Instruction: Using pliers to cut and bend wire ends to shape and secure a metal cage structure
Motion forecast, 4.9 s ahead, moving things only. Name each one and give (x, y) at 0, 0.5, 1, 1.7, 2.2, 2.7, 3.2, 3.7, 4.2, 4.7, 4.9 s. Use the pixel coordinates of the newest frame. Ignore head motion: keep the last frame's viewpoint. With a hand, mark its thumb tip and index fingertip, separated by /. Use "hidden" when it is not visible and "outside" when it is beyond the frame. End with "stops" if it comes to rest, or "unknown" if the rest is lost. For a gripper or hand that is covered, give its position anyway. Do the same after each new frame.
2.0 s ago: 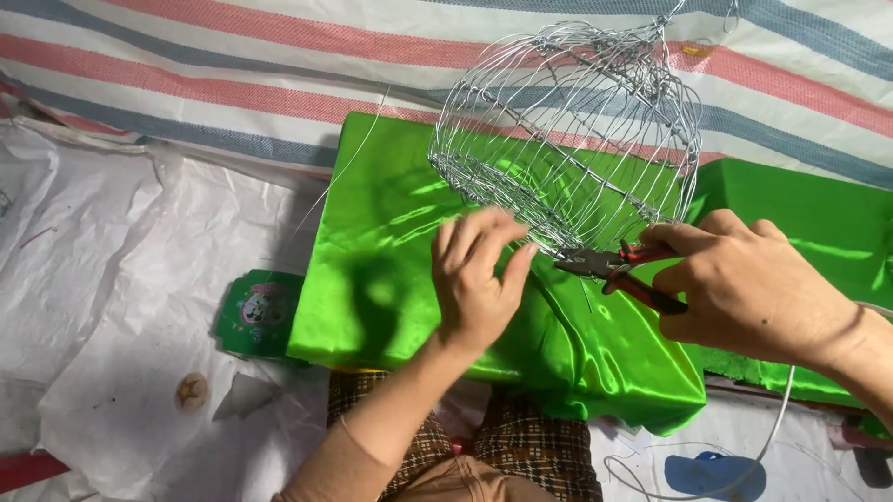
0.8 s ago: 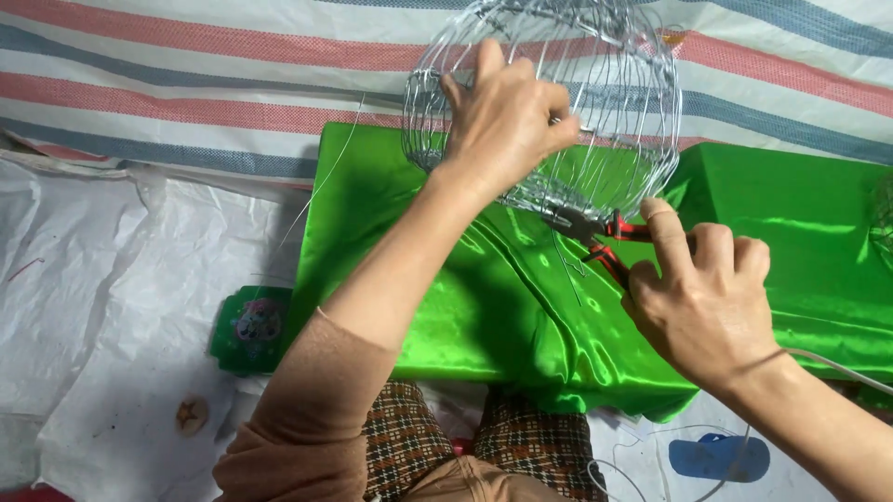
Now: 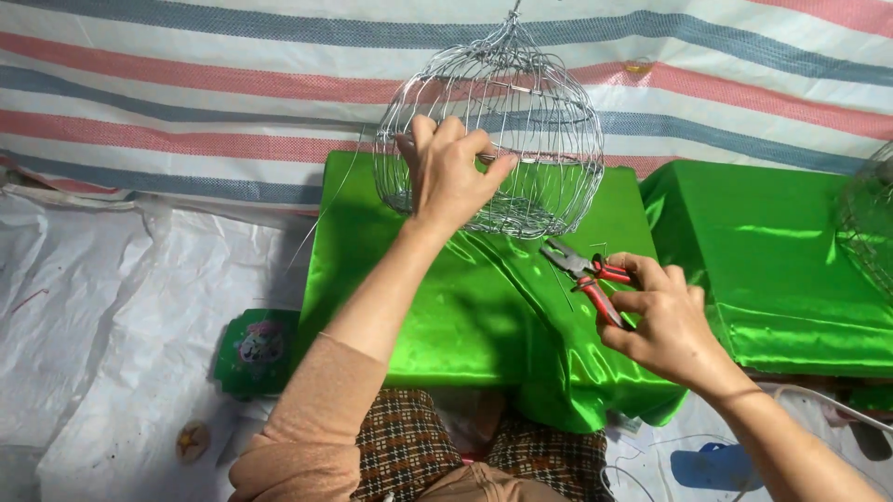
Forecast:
silver wire cage with hook: (490, 137) (499, 142) (503, 151) (496, 151) (494, 155) (498, 159) (502, 162) (506, 163) (498, 158) (500, 177) (501, 194)
red-handled pliers: (586, 272) (576, 204) (558, 223) (568, 293) (567, 276) (552, 280) (554, 279) (549, 286) (544, 286) (553, 324) (579, 343)
left hand: (509, 155)/(489, 160) (528, 175)/(505, 177) (521, 197)/(503, 196) (516, 205)/(487, 193) (511, 209)/(487, 202) (521, 209)/(495, 201) (525, 205)/(498, 201) (529, 210)/(507, 203) (512, 193)/(490, 190) (525, 238)/(499, 234) (525, 279)/(510, 252)
right hand: (600, 335)/(610, 324) (520, 231)/(547, 233) (520, 240)/(534, 250) (569, 344)/(561, 332) (608, 316)/(591, 291) (607, 319)/(574, 288) (603, 324)/(596, 313) (603, 321)/(593, 317) (585, 309)/(591, 310) (575, 351)/(567, 327) (590, 381)/(594, 377)

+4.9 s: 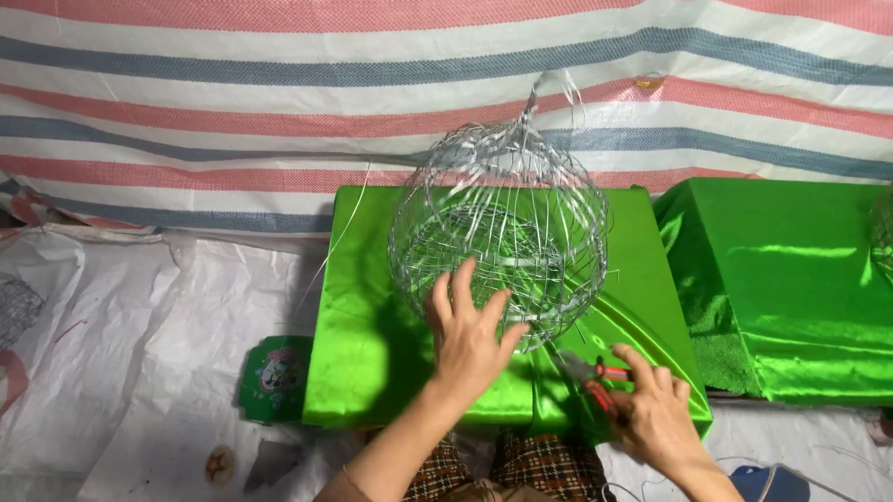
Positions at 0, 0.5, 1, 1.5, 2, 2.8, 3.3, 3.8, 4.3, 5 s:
silver wire cage with hook: (498, 233) (523, 262) (513, 259) (497, 254) (487, 252) (493, 253) (493, 249) (489, 249) (486, 248) (482, 245)
red-handled pliers: (592, 376) (668, 312) (623, 200) (610, 184) (579, 292) (557, 348) (560, 334) (552, 361) (551, 373) (566, 354)
left hand: (526, 321)/(510, 293) (469, 342)/(471, 324) (446, 230)/(425, 209) (458, 265)/(421, 227) (505, 336)/(502, 300) (507, 332)/(499, 325) (501, 335)/(497, 322) (509, 334)/(499, 322) (506, 337)/(501, 323) (513, 336)/(510, 319)
right hand: (605, 419)/(609, 413) (640, 353)/(658, 323) (600, 218)/(600, 229) (578, 206)/(605, 197) (547, 307)/(556, 288) (527, 361)/(543, 342) (535, 350)/(544, 334) (556, 413)/(538, 386) (572, 424)/(553, 395) (586, 391)/(589, 367)

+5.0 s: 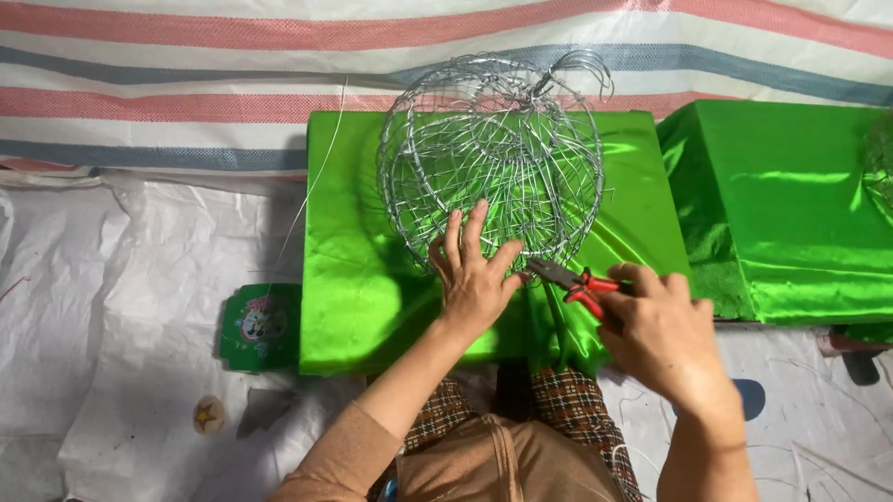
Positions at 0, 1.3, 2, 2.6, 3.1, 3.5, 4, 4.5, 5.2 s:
red-handled pliers: (579, 284) (533, 301) stops
left hand: (520, 267)/(520, 249) (546, 242)/(548, 195) (557, 245)/(551, 196) (551, 238)/(551, 199) stops
right hand: (600, 321)/(602, 297) (533, 357)/(533, 343) (533, 368)/(531, 340) (544, 361)/(539, 345) (547, 361)/(541, 349) (552, 357)/(548, 349) (553, 346)/(548, 340) (544, 353)/(537, 348) (524, 345)/(513, 325)

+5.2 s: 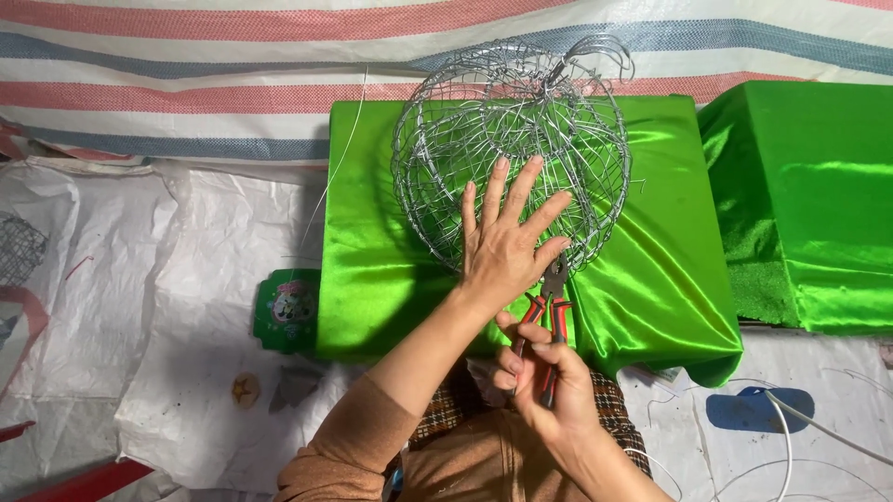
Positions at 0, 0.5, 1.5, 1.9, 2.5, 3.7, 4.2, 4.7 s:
red-handled pliers: (550, 301) (546, 296) (585, 321) (590, 317) (582, 343) (557, 315) stops
left hand: (567, 239)/(568, 196) (569, 230)/(570, 186) (567, 269)/(568, 195) (563, 266)/(571, 197) (563, 263)/(571, 195) (525, 291)/(546, 269) (526, 296)/(548, 271) (540, 306)/(547, 272)
right hand: (537, 349)/(525, 327) (519, 338)/(505, 305) (580, 368)/(582, 345) (587, 361)/(591, 344) (572, 390)/(555, 368) (571, 365)/(548, 353) (573, 360)/(553, 350) (565, 355)/(556, 353)

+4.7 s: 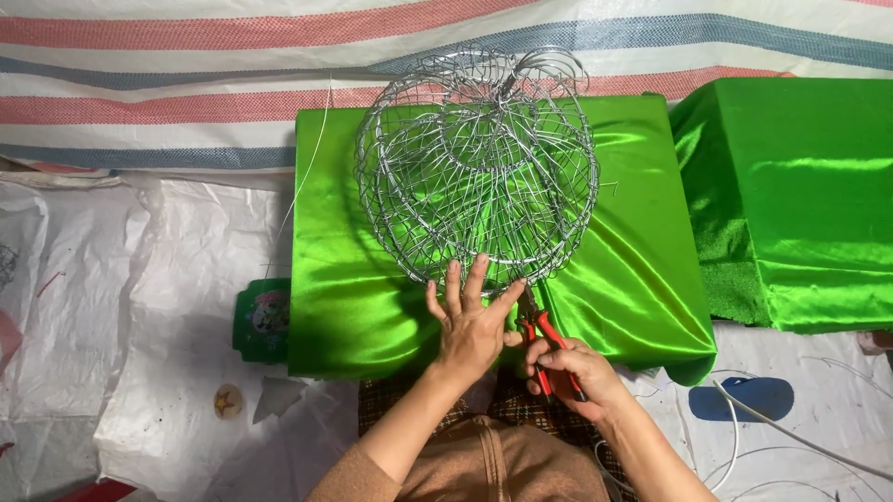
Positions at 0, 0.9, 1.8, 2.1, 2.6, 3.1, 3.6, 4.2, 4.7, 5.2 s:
red-handled pliers: (536, 321) (528, 330) (557, 323) (554, 313) (552, 304) (551, 305) (556, 354) (528, 336) (544, 341) (538, 340)
left hand: (519, 313)/(523, 280) (506, 296)/(522, 282) (517, 283)/(518, 284) (520, 281)/(524, 282) (512, 282)/(523, 286) (504, 330)/(513, 322) (505, 321)/(499, 314) (515, 333)/(519, 302) stops
right hand: (544, 362)/(535, 360) (553, 377)/(531, 364) (581, 357)/(579, 332) (582, 346)/(578, 313) (589, 335)/(594, 317) (597, 333)/(562, 299) (573, 411)/(554, 400) (569, 389)/(561, 387) (538, 399)/(551, 396) (529, 394)/(545, 396)

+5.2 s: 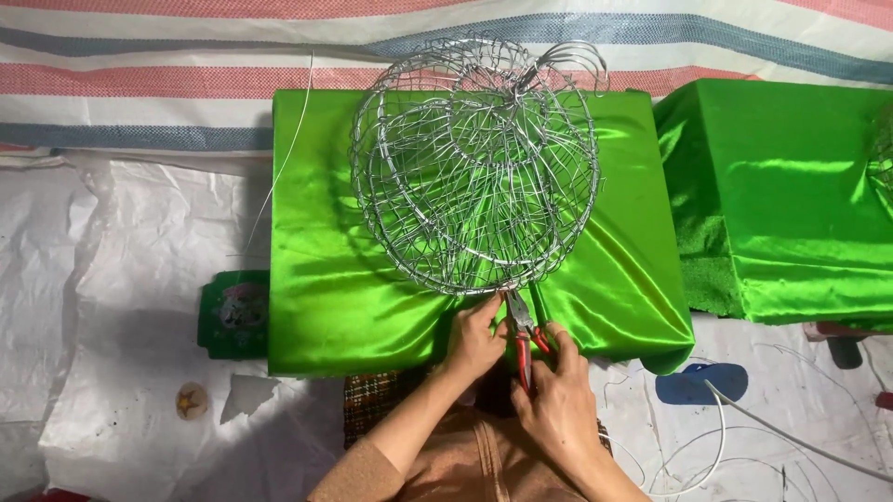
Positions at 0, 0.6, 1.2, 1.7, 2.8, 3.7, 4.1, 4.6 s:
red-handled pliers: (527, 330) (529, 330) (528, 326) (522, 347) (478, 332) (487, 351) (493, 335) (487, 322)
left hand: (503, 319)/(505, 289) (495, 321)/(501, 292) (474, 297)/(445, 271) (473, 286)/(440, 253) (456, 286)/(433, 267) (454, 292)/(434, 266) (451, 318)/(441, 309) (446, 282)/(437, 265)
right hand: (518, 385)/(534, 387) (525, 382)/(543, 378) (523, 383)/(534, 383) (508, 425)/(513, 410) (467, 407)/(466, 391) (467, 424)/(467, 405) (487, 413)/(485, 399) (478, 403)/(478, 385)

